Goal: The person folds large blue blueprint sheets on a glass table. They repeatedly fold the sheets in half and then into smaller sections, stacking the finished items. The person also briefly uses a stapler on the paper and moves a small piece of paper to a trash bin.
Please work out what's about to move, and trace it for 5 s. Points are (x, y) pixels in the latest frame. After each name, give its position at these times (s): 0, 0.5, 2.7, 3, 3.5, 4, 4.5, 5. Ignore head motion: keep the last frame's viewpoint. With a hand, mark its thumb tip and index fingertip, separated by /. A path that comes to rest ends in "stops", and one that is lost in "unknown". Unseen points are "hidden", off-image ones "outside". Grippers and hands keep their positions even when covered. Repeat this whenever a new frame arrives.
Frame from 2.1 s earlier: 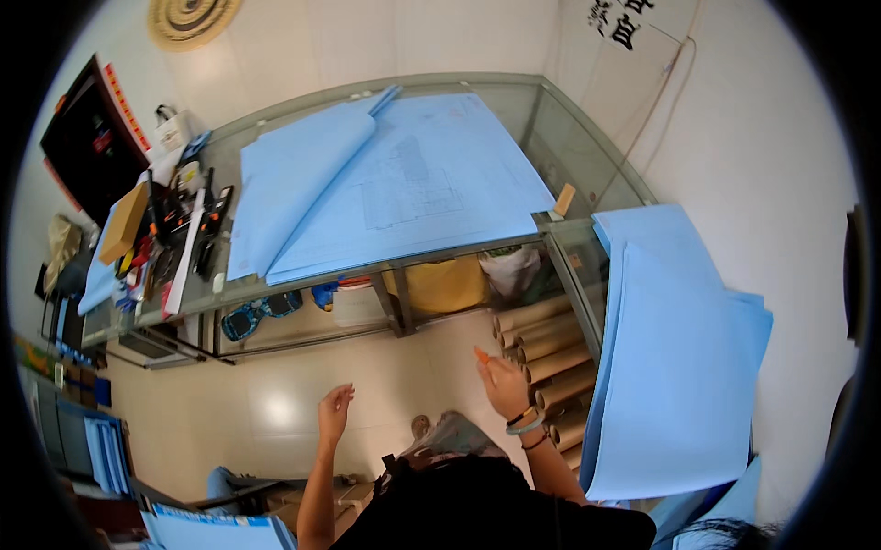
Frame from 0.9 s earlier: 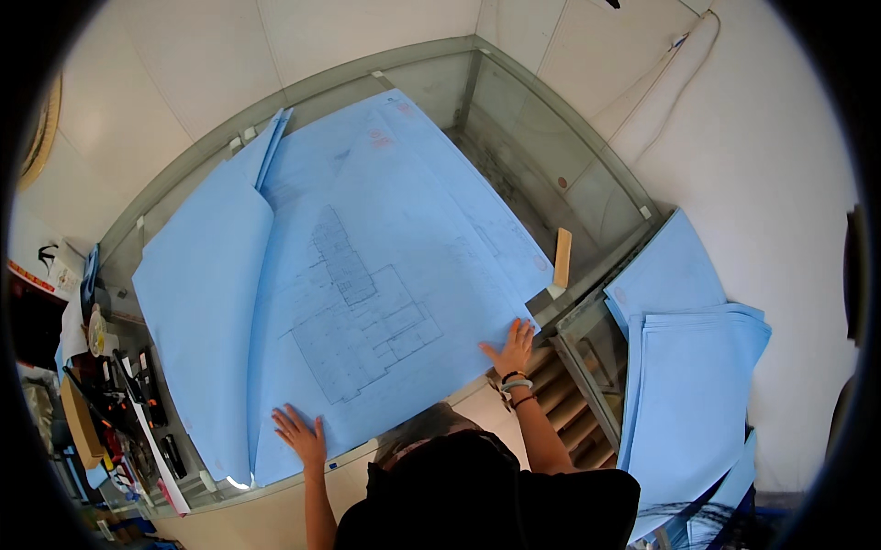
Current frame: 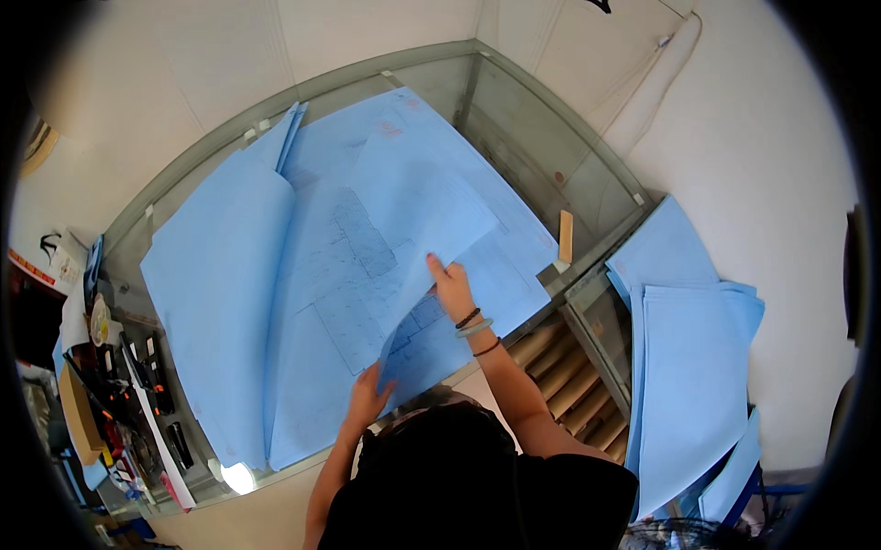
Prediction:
large blue blueprint sheet: (379, 268) (351, 213) (348, 272) (376, 298) (378, 300) (373, 303) (269, 269) (191, 290)
large blue blueprint sheet: (434, 344) (434, 344) (545, 337) (537, 412) (520, 439) (505, 439) (435, 330) (370, 284)
left hand: (393, 382)/(381, 359) (288, 334)/(293, 348) (372, 357)/(372, 327) (409, 388)/(422, 355) (411, 393)/(441, 377) (419, 392)/(441, 377) (233, 304)/(224, 265) (145, 344)/(128, 326)
right hand: (430, 255)/(426, 282) (381, 281)/(375, 265) (628, 347)/(637, 344) (655, 452)/(684, 436) (649, 496)/(684, 483) (644, 473)/(691, 450) (552, 247)/(610, 211) (484, 302)/(521, 282)

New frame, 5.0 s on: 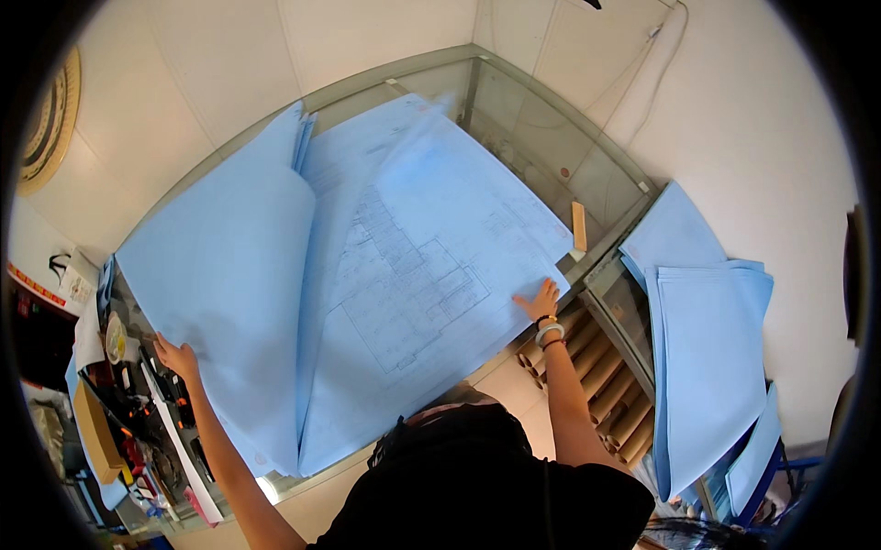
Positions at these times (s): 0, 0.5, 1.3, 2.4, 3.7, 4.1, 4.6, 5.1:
large blue blueprint sheet: (227, 289) (248, 301) (248, 301) (248, 301) (248, 301) hidden hidden hidden
large blue blueprint sheet: (406, 282) (432, 280) (350, 204) (407, 267) (407, 280) (266, 241) (247, 283) (260, 293)
large blue blueprint sheet: (432, 294) (432, 294) (432, 294) (567, 302) (570, 348) (445, 281) (425, 283) (425, 283)
left hand: (174, 346)/(156, 327) (426, 359)/(434, 330) (270, 319)/(281, 317) (348, 323)/(361, 289) (421, 352)/(429, 336) (200, 307)/(189, 289) (206, 333)/(186, 320) (428, 364)/(434, 336)
right hand: (514, 298)/(548, 278) (518, 301)/(534, 286) (462, 201)/(477, 166) (631, 294)/(643, 280) (666, 381)/(695, 338) (504, 243)/(517, 192) (521, 308)/(554, 287) (521, 305)/(546, 289)

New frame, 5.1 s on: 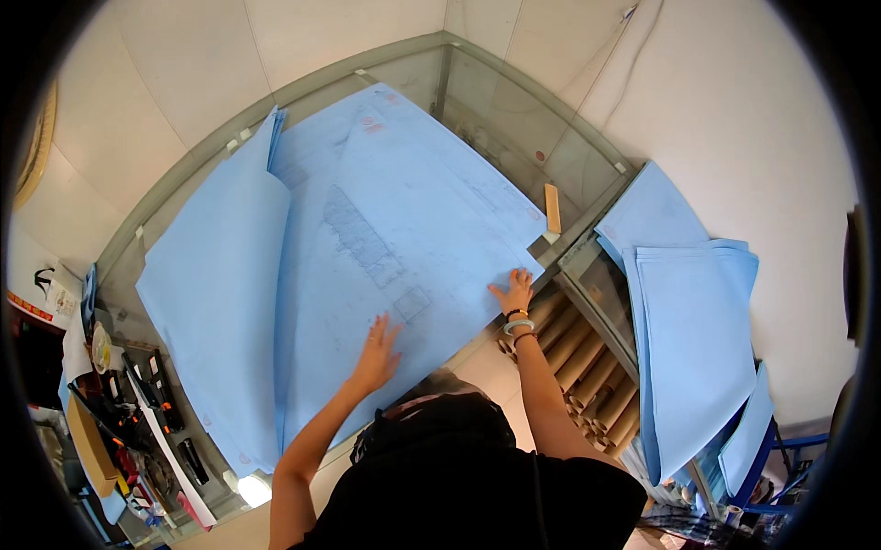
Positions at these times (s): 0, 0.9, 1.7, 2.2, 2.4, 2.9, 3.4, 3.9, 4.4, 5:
large blue blueprint sheet: (385, 268) (385, 268) (392, 270) (364, 222) (284, 206) (240, 201) (261, 217) (374, 270) (388, 267) (377, 264)
large blue blueprint sheet: hidden hidden hidden (413, 325) (413, 325) (406, 269) (407, 301) (531, 388) (535, 401) (521, 402)
right hand: (489, 287)/(514, 270) (488, 288)/(509, 273) (479, 281)/(491, 266) (470, 212)/(507, 165) (397, 195)/(390, 158) (429, 168)/(425, 156) (518, 198)/(510, 175) (652, 357)/(690, 303) (670, 396)/(703, 362) (662, 354)/(686, 325)

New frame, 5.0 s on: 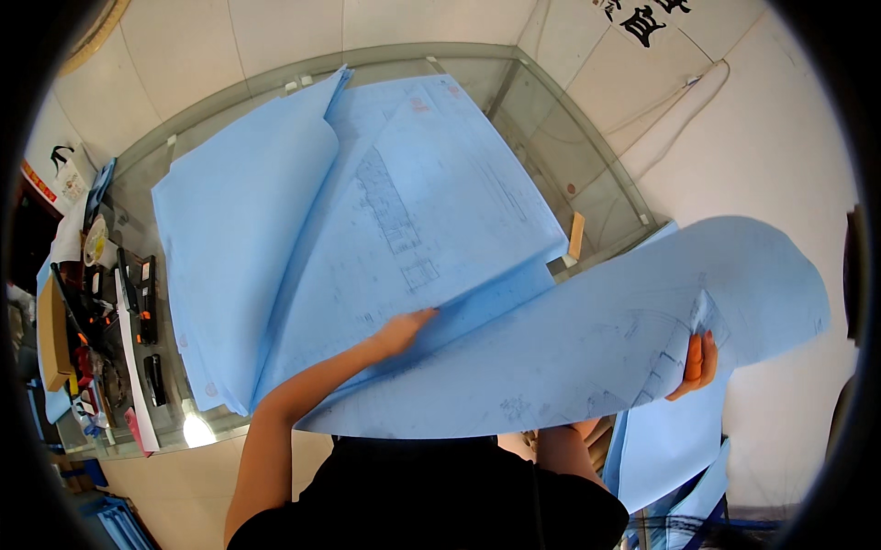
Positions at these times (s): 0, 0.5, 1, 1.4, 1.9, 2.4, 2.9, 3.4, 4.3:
large blue blueprint sheet: (409, 234) (280, 172) (232, 211) (257, 203) stops
large blue blueprint sheet: (585, 337) (449, 240) (414, 243) (419, 252) (409, 255) (414, 261) (409, 254) (399, 246) (399, 246)
left hand: (416, 330)/(434, 316) (193, 198)/(193, 178) (156, 236)/(151, 224) (248, 223)/(246, 195) (392, 342)/(406, 316) (400, 359)/(415, 337) (329, 306)/(314, 282) (214, 345)/(202, 356) (207, 305)/(189, 315)
right hand: (671, 361)/(693, 343) (526, 161)/(551, 114) (522, 288)/(549, 278) (521, 291)/(537, 287) (515, 284)/(535, 271) (526, 288)/(545, 280) (533, 292)/(550, 277) (508, 304)/(529, 289) (509, 302)/(531, 287)

